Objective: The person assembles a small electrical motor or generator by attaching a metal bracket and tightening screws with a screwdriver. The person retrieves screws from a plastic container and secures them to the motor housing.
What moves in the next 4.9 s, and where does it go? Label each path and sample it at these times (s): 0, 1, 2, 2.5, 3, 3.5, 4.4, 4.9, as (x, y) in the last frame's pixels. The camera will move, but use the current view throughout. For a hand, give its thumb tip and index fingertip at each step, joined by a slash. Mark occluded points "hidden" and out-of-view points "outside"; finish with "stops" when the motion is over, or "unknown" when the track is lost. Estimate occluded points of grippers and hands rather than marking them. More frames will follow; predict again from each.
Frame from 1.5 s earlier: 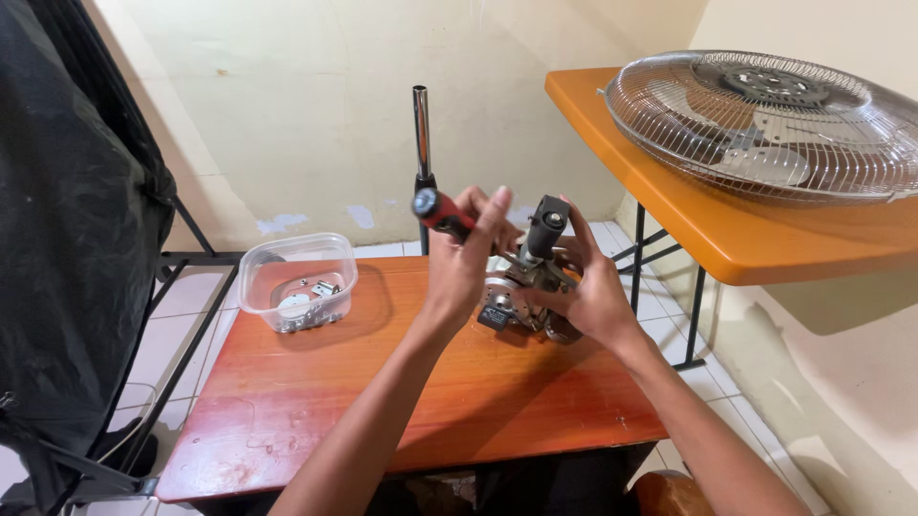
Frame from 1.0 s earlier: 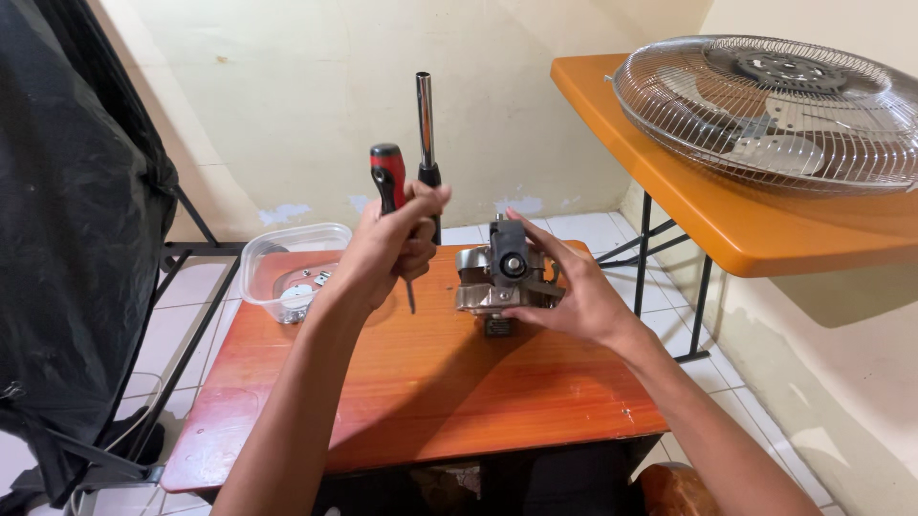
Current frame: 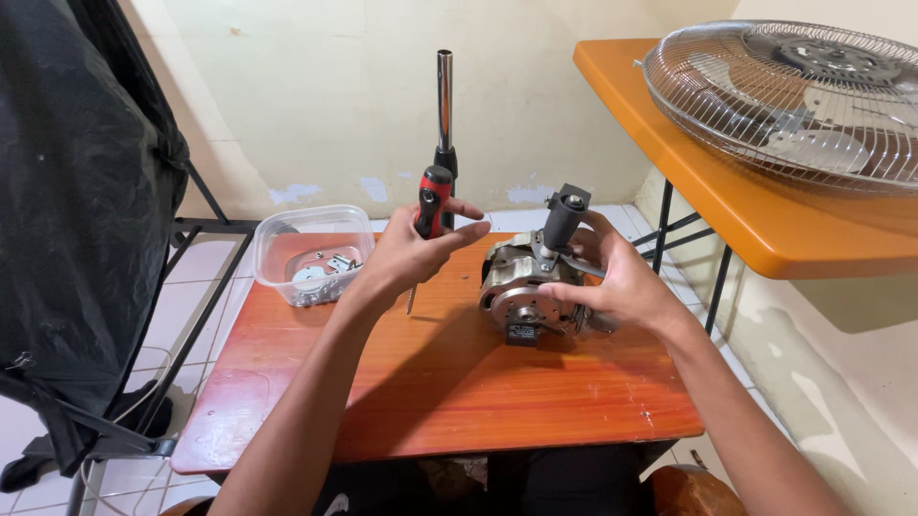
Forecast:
red and black screwdriver: (425, 232) (438, 284) (281, 250) (303, 268) (321, 274) stops
clear plastic container of parts: (313, 257) (313, 257) (343, 257) (354, 263) (365, 263) (361, 263) stops
left hand: (482, 231)/(477, 226) (452, 294)/(451, 283) (307, 265)/(302, 253) (322, 272)/(310, 254) (338, 280)/(320, 265) stops
right hand: (543, 294)/(561, 213) (446, 267)/(439, 217) (400, 296)/(380, 278) (405, 297)/(395, 289) (414, 297)/(401, 294) (424, 299)/(399, 303) (415, 301)/(418, 307) (405, 301)/(408, 301)

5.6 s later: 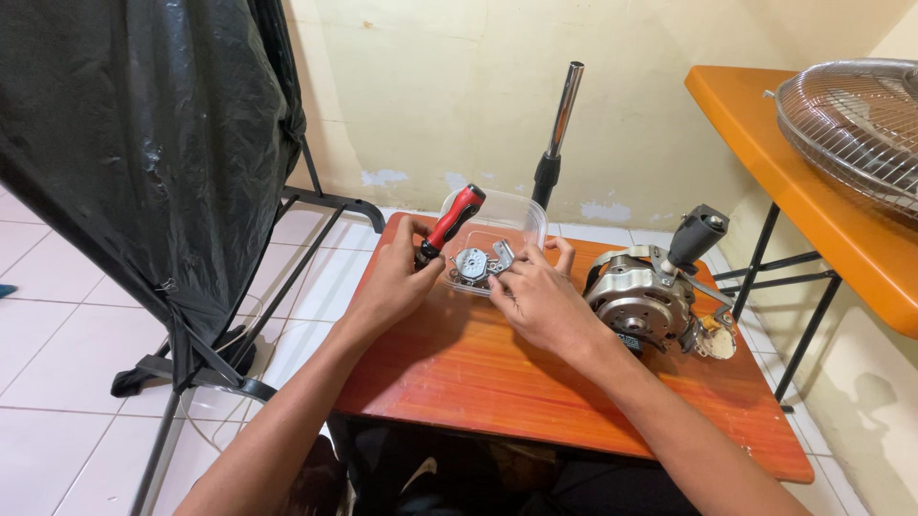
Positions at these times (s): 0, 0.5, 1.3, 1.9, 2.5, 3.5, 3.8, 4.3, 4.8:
red and black screwdriver: (427, 252) (427, 252) (410, 245) (502, 213) (602, 252) (660, 200) (672, 217) (634, 224) (628, 203)
metal fan motor with black bracket: (645, 295) (645, 295) (645, 295) (645, 295) (652, 299) (645, 319) (672, 317) (663, 304) (654, 305)
left hand: (441, 256)/(428, 239) (441, 257)/(429, 239) (438, 243)/(405, 233) (555, 243)/(502, 210) (672, 322)/(600, 244) (723, 273)/(676, 207) (712, 251)/(700, 223) (694, 245)/(654, 207) (662, 223)/(634, 201)
right hand: (494, 282)/(503, 292) (500, 295)/(496, 292) (621, 218)/(609, 189) (670, 237)/(661, 227) (652, 269)/(641, 260) (677, 278)/(666, 284) (673, 277)/(663, 277) (674, 257)/(658, 243) (666, 274)/(636, 258)

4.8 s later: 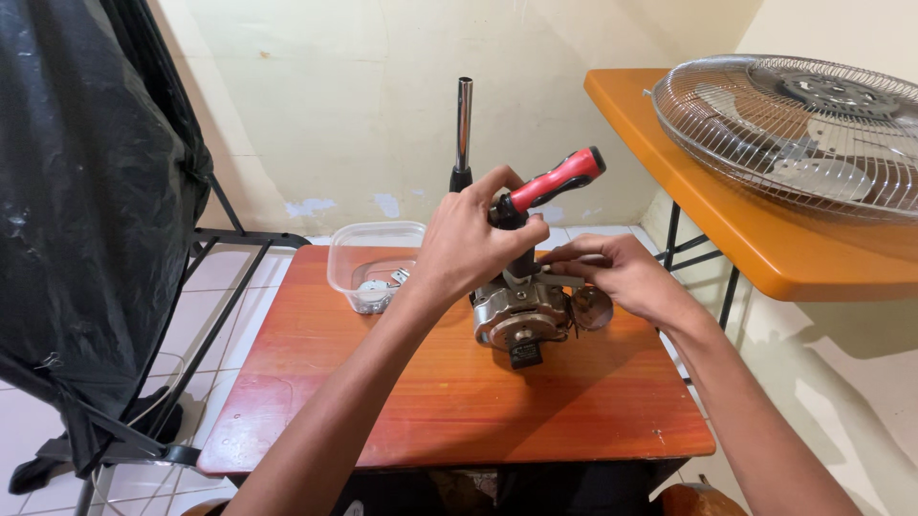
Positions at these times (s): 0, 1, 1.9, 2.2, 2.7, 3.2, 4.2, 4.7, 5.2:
red and black screwdriver: (508, 208) (528, 235) (502, 231) (517, 243) (487, 249) (465, 260) (457, 280) (460, 286) (471, 272)
metal fan motor with black bracket: (522, 305) (537, 315) (538, 311) (538, 314) (532, 304) (516, 308) (513, 332) (512, 333) (501, 322)
left hand: (537, 224)/(517, 205) (558, 234)/(552, 216) (531, 219)/(513, 225) (535, 248)/(528, 233) (518, 242)/(504, 242) (490, 258)/(476, 258) (488, 303)/(472, 301) (492, 312)/(470, 306) (490, 298)/(465, 298)
right hand: (569, 268)/(541, 256) (573, 220)/(558, 202) (611, 217)/(557, 241) (589, 236)/(563, 241) (534, 334)/(596, 253) (512, 330)/(526, 266) (521, 360)/(542, 288) (518, 371)/(565, 286) (516, 356)/(514, 281)

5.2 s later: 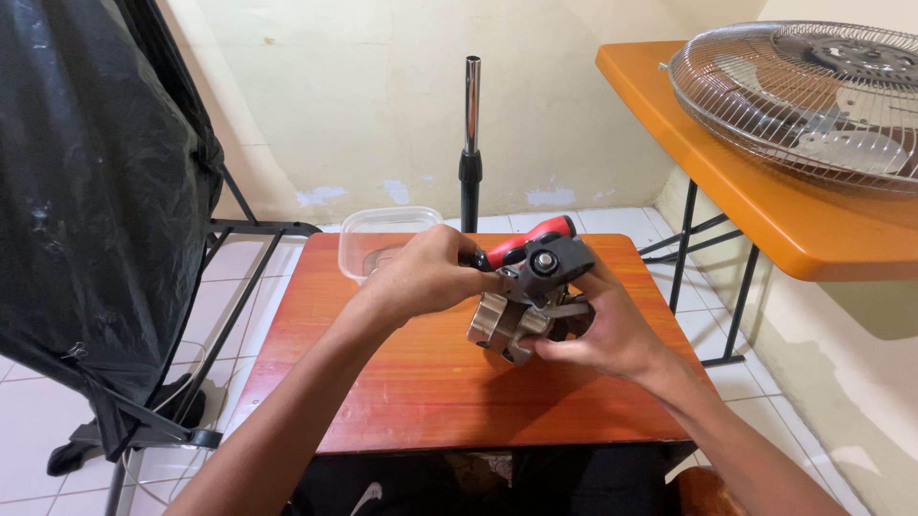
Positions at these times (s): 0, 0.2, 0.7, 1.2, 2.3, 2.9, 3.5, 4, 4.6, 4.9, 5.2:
red and black screwdriver: (485, 261) (478, 250) (476, 244) (473, 243) (480, 237) (472, 234) (469, 258) (466, 256) (440, 213) (476, 215) (478, 217)
metal fan motor with black bracket: (516, 311) (513, 304) (515, 301) (516, 298) (522, 294) (518, 277) (517, 268) (524, 264) (524, 267) (519, 256) (525, 259)
left hand: (504, 287)/(478, 287) (502, 269)/(491, 267) (503, 261)/(488, 269) (495, 261)/(485, 261) (511, 251)/(499, 253) (505, 251)/(495, 246) (495, 264)/(508, 258) (488, 265)/(497, 268) (483, 242)/(482, 199) (511, 239)/(522, 216) (508, 259)/(521, 220)
right hand: (531, 346)/(529, 269) (529, 333)/(520, 266) (526, 324)/(509, 259) (518, 323)/(509, 255) (535, 306)/(514, 242) (533, 303)/(513, 237) (501, 307)/(530, 215) (556, 313)/(533, 245) (537, 310)/(554, 232) (524, 299)/(531, 247) (543, 307)/(538, 236)

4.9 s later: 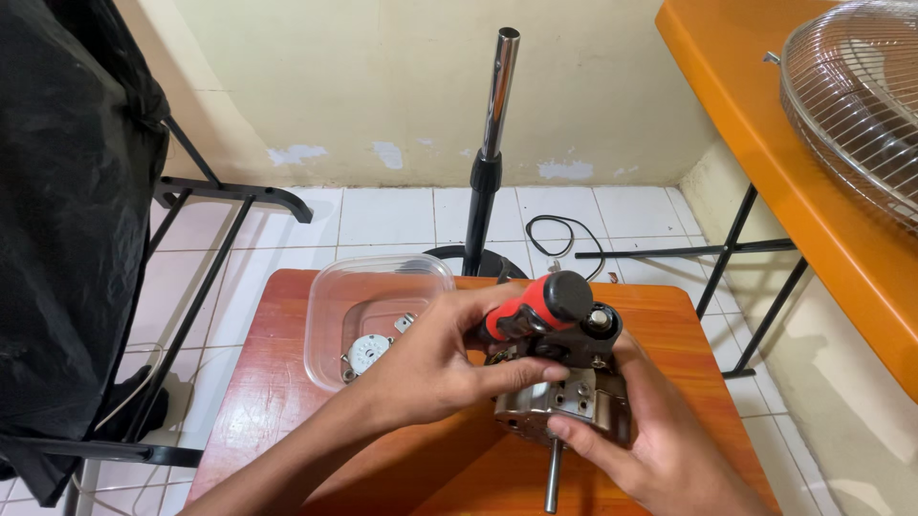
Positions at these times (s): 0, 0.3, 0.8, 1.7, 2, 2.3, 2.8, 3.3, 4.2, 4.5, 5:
red and black screwdriver: (499, 322) (501, 321) (504, 330) (523, 277) (519, 172) (573, 217) (577, 243) (582, 253) (603, 260) (594, 260) (604, 232)
left hand: (557, 384)/(572, 328) (547, 409)/(568, 330) (558, 415)/(553, 353) (530, 349)/(548, 264) (489, 128)/(526, 192) (596, 212)/(586, 238) (613, 275)/(624, 168) (602, 272)/(630, 191) (689, 115)/(612, 197) (682, 136)/(573, 200) (612, 75)/(596, 181)
right hand: (556, 427)/(568, 336) (582, 438)/(582, 325) (582, 441)/(572, 354) (562, 444)/(578, 316) (607, 330)/(573, 284) (581, 317)/(551, 307) (562, 331)/(541, 317) (560, 334)/(542, 319) (554, 460)/(536, 364) (554, 452)/(542, 356) (548, 443)/(540, 345)

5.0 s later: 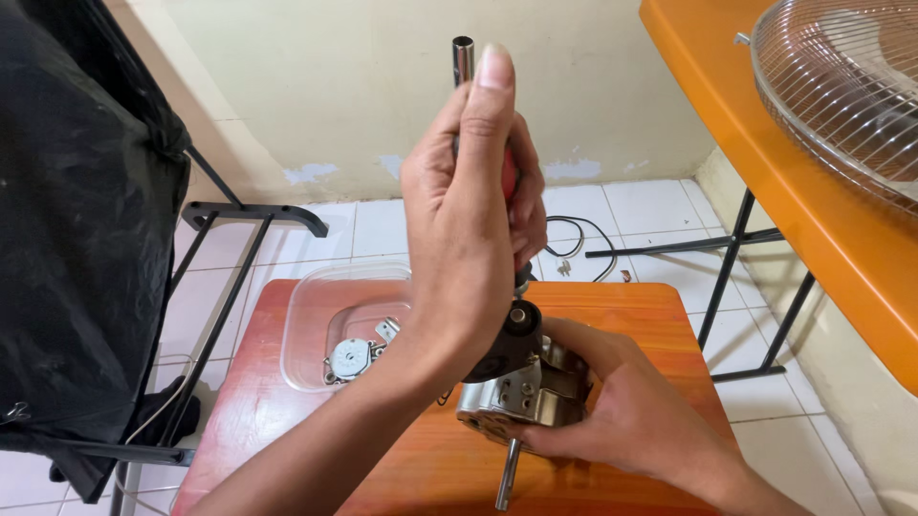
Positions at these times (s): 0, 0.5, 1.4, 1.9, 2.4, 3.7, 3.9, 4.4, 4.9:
red and black screwdriver: (509, 222) (483, 238) (503, 228) (489, 230) (487, 242) (486, 239) (485, 237) (504, 244) (515, 233)
left hand: (485, 75)/(502, 175) (497, 96)/(470, 186) (479, 90)/(502, 174) (471, 108)/(479, 180) (426, 49)/(486, 147) (490, 115)/(452, 189) (487, 109)/(454, 192) (542, 124)/(497, 197) (499, 87)/(528, 149)
right hand: (512, 433)/(506, 339) (527, 454)/(512, 359) (512, 437)/(510, 323) (522, 449)/(509, 327) (511, 432)/(503, 306) (529, 441)/(509, 334) (536, 439)/(518, 349) (517, 436)/(508, 333) (507, 432)/(508, 295)

